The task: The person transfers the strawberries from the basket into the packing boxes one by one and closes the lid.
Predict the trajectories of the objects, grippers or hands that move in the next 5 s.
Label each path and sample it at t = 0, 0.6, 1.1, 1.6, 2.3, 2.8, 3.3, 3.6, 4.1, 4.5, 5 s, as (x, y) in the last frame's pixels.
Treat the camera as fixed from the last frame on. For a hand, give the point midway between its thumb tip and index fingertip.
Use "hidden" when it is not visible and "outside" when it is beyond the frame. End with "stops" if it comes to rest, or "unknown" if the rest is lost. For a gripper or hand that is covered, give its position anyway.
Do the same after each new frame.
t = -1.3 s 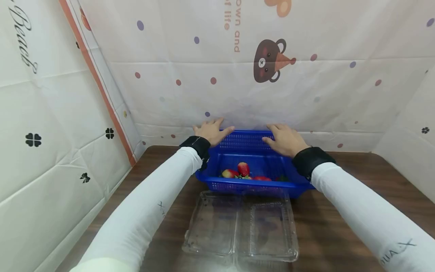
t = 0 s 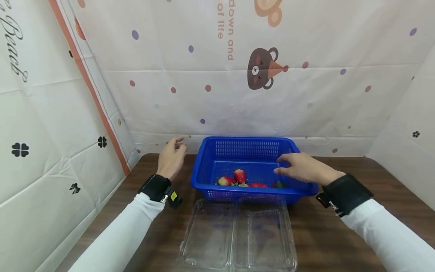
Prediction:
left hand: (185, 141) (197, 189) (201, 207) (198, 205) (198, 204) (198, 203) stops
right hand: (278, 167) (279, 180) (280, 184) (281, 186) (277, 187) (277, 185) (278, 184) (278, 183) (276, 185) stops

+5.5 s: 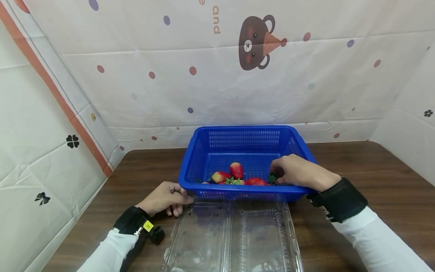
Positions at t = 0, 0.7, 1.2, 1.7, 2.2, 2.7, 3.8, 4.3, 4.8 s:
large red strawberry with yellowish top: (277, 174) (278, 170) (278, 169) (283, 171) (287, 160) (283, 162) (259, 190) (258, 214) (262, 221)
right hand: (273, 180) (275, 174) (277, 172) (282, 175) (286, 164) (281, 166) (257, 195) (254, 222) (259, 230)

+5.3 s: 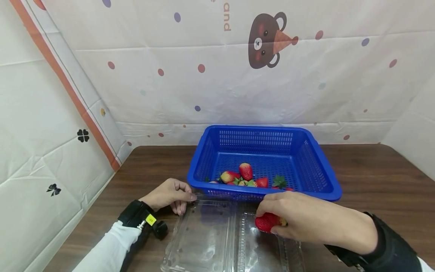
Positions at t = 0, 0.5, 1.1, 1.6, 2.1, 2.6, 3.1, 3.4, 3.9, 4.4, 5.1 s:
large red strawberry with yellowish top: (268, 222) (268, 225) (264, 234) (259, 250) (258, 252) (258, 254) (259, 255) (260, 256) stops
right hand: (266, 231) (266, 235) (263, 243) (257, 258) (257, 260) (258, 261) (258, 261) (257, 257) (255, 243) (257, 223) (274, 186)

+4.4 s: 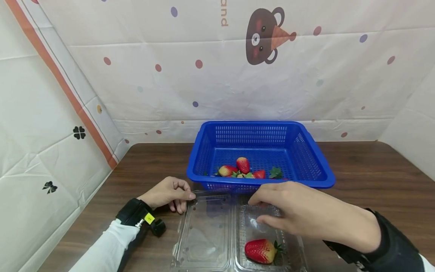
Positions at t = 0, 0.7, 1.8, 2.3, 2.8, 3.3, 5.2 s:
right hand: (254, 219) (272, 182) (282, 174) (283, 173) (281, 170) (281, 172) (280, 182)

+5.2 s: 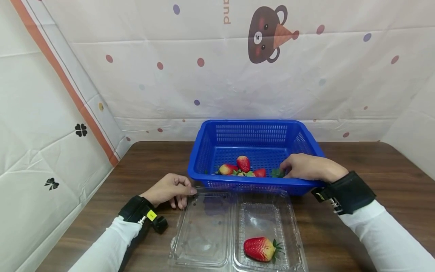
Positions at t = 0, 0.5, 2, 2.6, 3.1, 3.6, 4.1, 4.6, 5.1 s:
red strawberry with broad green leaves: (282, 175) (281, 175) (280, 173) (281, 171) (279, 169) (279, 170) (277, 168) (276, 165) (274, 164)
right hand: (281, 182) (285, 181) (281, 176) (281, 172) (280, 170) (278, 172) (276, 171) stops

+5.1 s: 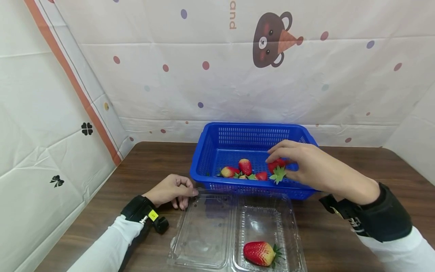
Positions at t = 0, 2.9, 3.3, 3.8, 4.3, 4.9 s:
red strawberry with broad green leaves: (277, 167) (254, 225) (252, 229) stops
right hand: (277, 171) (252, 232) (251, 235) (251, 237) stops

